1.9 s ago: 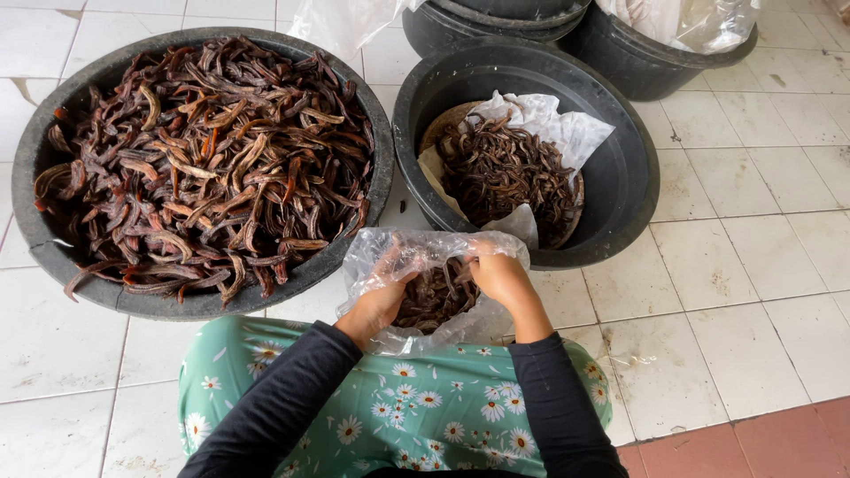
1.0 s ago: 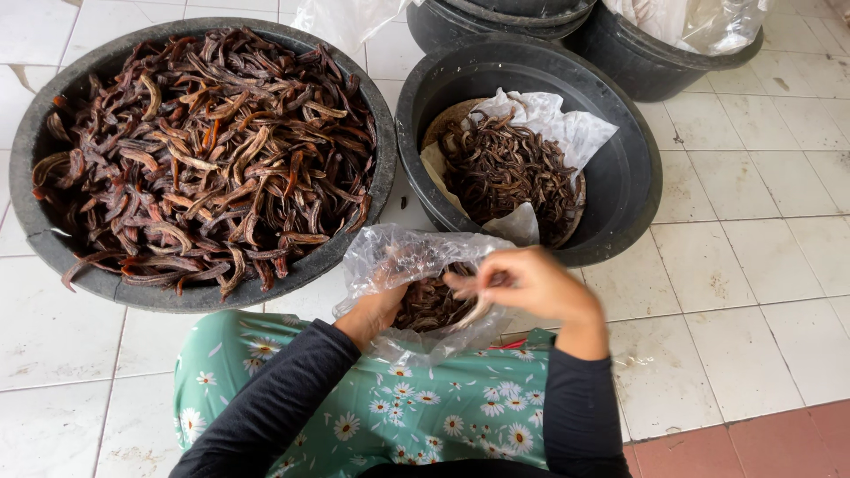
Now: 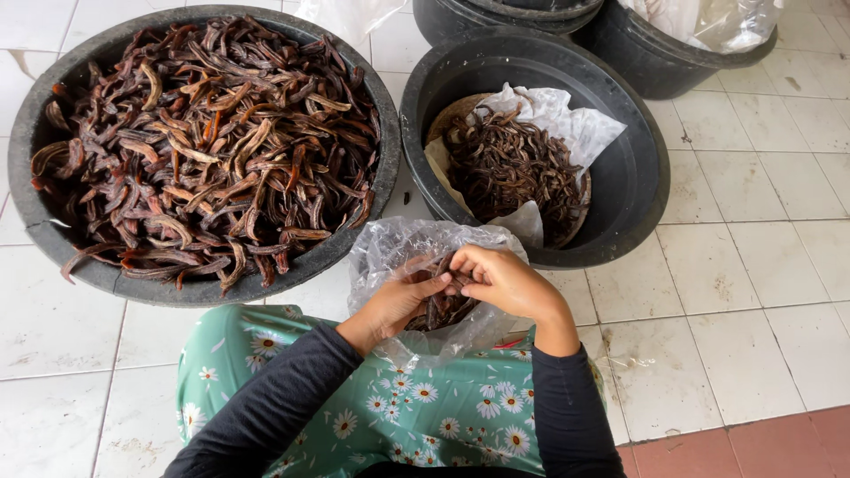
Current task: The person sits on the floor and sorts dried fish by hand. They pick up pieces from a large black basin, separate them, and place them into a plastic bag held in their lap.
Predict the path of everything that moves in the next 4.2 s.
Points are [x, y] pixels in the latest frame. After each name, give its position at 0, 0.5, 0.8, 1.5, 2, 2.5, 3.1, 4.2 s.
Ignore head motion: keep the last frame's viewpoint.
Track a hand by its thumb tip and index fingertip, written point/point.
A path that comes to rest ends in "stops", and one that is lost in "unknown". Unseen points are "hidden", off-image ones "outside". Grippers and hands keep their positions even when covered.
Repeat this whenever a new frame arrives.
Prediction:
clear plastic bag of dried fish: [433, 292] [436, 290] [435, 292] [433, 290] [435, 289] [435, 290] [432, 287] [418, 267]
few dark dried fish strips: [453, 281] [458, 266] [463, 284] [451, 291] [547, 253] [552, 214] hidden hidden
left hand: [442, 276]/[443, 263] [432, 271]/[435, 260] [446, 288]/[450, 274] [443, 292]/[452, 271] [437, 283]/[436, 264] [427, 270]/[425, 251] [418, 267]/[427, 254] [451, 250]/[446, 200]
right hand: [463, 289]/[458, 270] [472, 279]/[476, 267] [479, 292]/[464, 262] [466, 293]/[459, 278] [562, 264]/[560, 239] [551, 222]/[568, 207] [419, 295]/[414, 290] [458, 248]/[451, 231]

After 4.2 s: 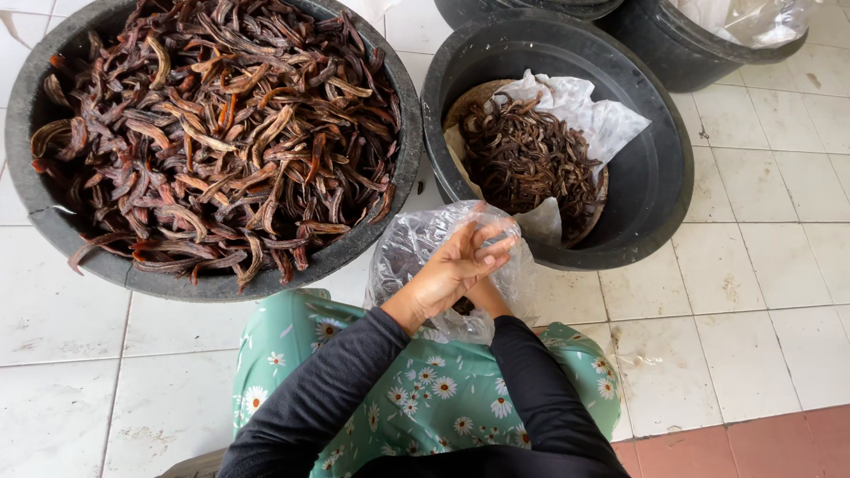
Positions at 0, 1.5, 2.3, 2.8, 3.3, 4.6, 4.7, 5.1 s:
clear plastic bag of dried fish: [445, 270] [454, 289] [452, 292] [460, 295] [472, 302] [453, 285] [454, 286] [460, 286]
left hand: [491, 262]/[485, 205] [462, 359]/[484, 341] [459, 366]/[489, 349] [494, 319]/[484, 284] [495, 275]/[466, 227] [428, 245]/[455, 251] stops
right hand: [483, 248]/[475, 229] [459, 283]/[456, 262] [458, 289]/[456, 264] [458, 291]/[458, 260] [484, 285]/[480, 241] [481, 294]/[481, 245] [486, 284]/[482, 254] [483, 279]/[484, 254]

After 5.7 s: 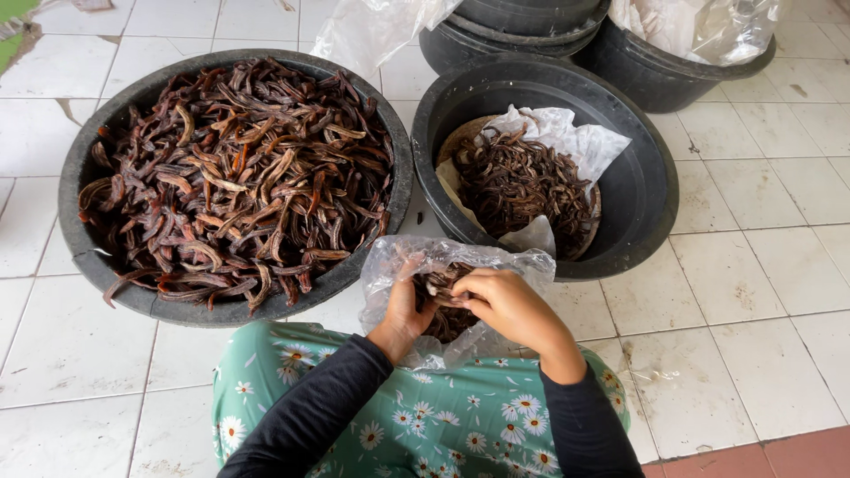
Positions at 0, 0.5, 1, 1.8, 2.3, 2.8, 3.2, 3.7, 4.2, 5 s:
clear plastic bag of dried fish: [449, 299] [444, 302] [448, 306] [425, 313] stops
small bunch of dried fish: [446, 292] [475, 293] [456, 343] [344, 243] [257, 188] [248, 208] [261, 206] [248, 212] [278, 216] [217, 213]
left hand: [417, 256]/[434, 263] [421, 266]/[437, 269] [471, 330]/[484, 316] [351, 243]/[352, 211] [261, 179]/[254, 161] [240, 192]/[240, 173] [253, 199]/[268, 181] [235, 199]/[241, 174] [272, 199]/[295, 188] [187, 208]/[192, 198]
right hand: [464, 302]/[456, 291] [505, 286]/[495, 275] [431, 277]/[422, 236] [376, 236]/[376, 227] [303, 172]/[300, 126] [304, 135]/[299, 113] [278, 205]/[266, 178] [299, 165]/[291, 144] [274, 156]/[274, 155] [293, 140]/[292, 129]

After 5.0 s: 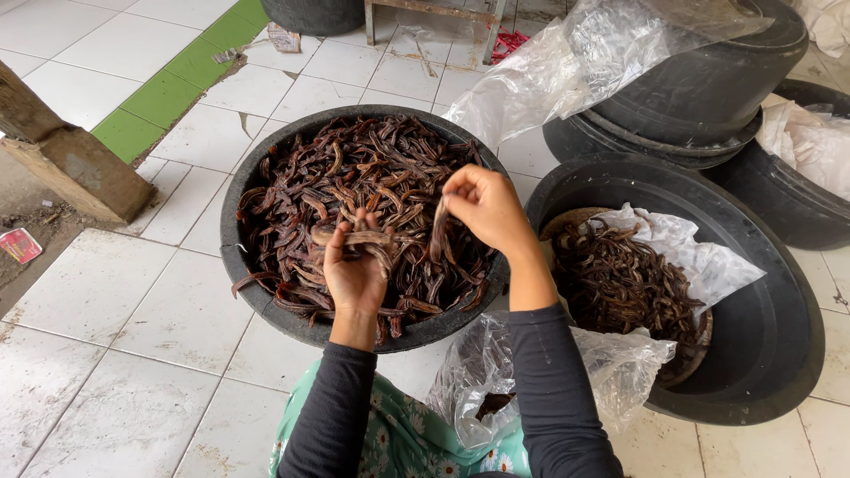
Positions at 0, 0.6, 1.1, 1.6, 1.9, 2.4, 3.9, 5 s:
small bunch of dried fish: [359, 242] [386, 251] [368, 240] [376, 243] [395, 243] [377, 241] [389, 243] hidden
left hand: [338, 232]/[345, 225] [371, 243]/[382, 235] [345, 233]/[354, 211] [360, 232]/[362, 209] [369, 232]/[391, 218] [372, 235]/[382, 225] [413, 246]/[411, 236] [432, 273]/[408, 234]
right hand: [442, 198]/[443, 188] [404, 249]/[395, 231] [419, 215]/[422, 187] [436, 235]/[435, 225] [434, 227]/[438, 195] [448, 232]/[447, 225] [410, 226]/[407, 213] [457, 225]/[456, 190]

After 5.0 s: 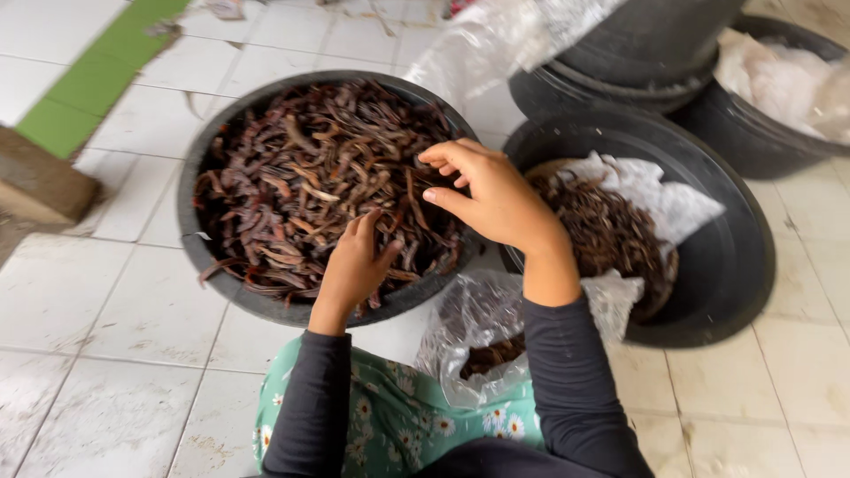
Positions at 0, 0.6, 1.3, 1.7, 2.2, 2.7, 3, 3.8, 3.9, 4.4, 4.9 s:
clear plastic bag of dried fish: [505, 339] [518, 329] [503, 332] [505, 336] [499, 348] [509, 371] [508, 360] [508, 349] [504, 348] stops
large handful of dried fish: hidden hidden hidden hidden hidden hidden [513, 325] [505, 308] [511, 311] [518, 318] [515, 328]
left hand: [406, 248]/[378, 210] [489, 350]/[507, 325] [448, 353]/[474, 318] [444, 370]/[478, 327] [460, 380]/[494, 320] [509, 355]/[525, 331] [533, 401]/[548, 380] [499, 351]/[532, 324] [515, 354]/[552, 320] [565, 370]/[579, 310] [492, 346]/[520, 318]
right hand: [425, 196]/[422, 160] [504, 351]/[496, 349] [483, 357]/[473, 311] [484, 349]/[476, 307] [485, 333]/[488, 297] [478, 340]/[483, 306] [478, 342]/[484, 312] [482, 340]/[490, 316] [483, 340]/[491, 317] [484, 339]/[490, 316] [478, 352]/[479, 349]

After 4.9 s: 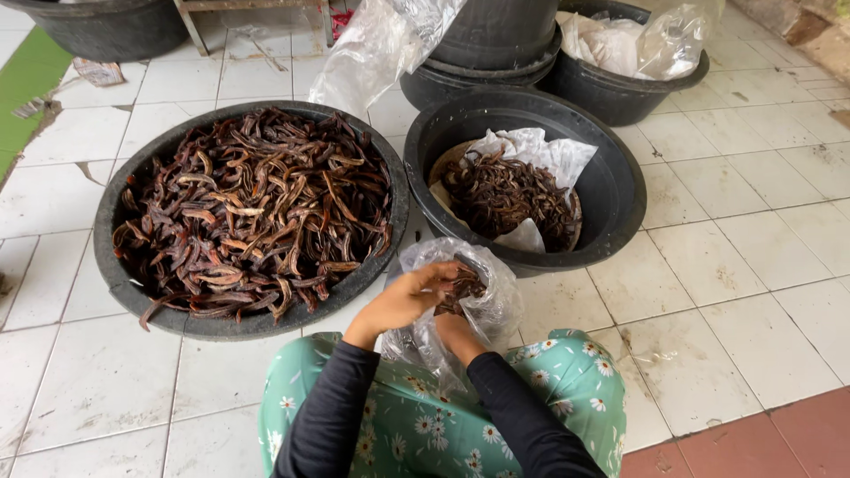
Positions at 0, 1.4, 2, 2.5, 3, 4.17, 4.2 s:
large handful of dried fish: [460, 285] [303, 225] [279, 217] [287, 222] [297, 226] [317, 228] [318, 227]
left hand: [440, 297]/[456, 266] [284, 193]/[296, 190] [269, 196]/[274, 190] [264, 198]/[269, 195] [270, 190]/[268, 191] [288, 195]/[303, 190] [293, 196]/[306, 190]
right hand: [437, 323]/[437, 322] [312, 219]/[296, 186] [258, 166]/[260, 162] [252, 138]/[248, 112] [285, 203]/[294, 195] [596, 259]/[610, 251] [579, 247]/[593, 234]

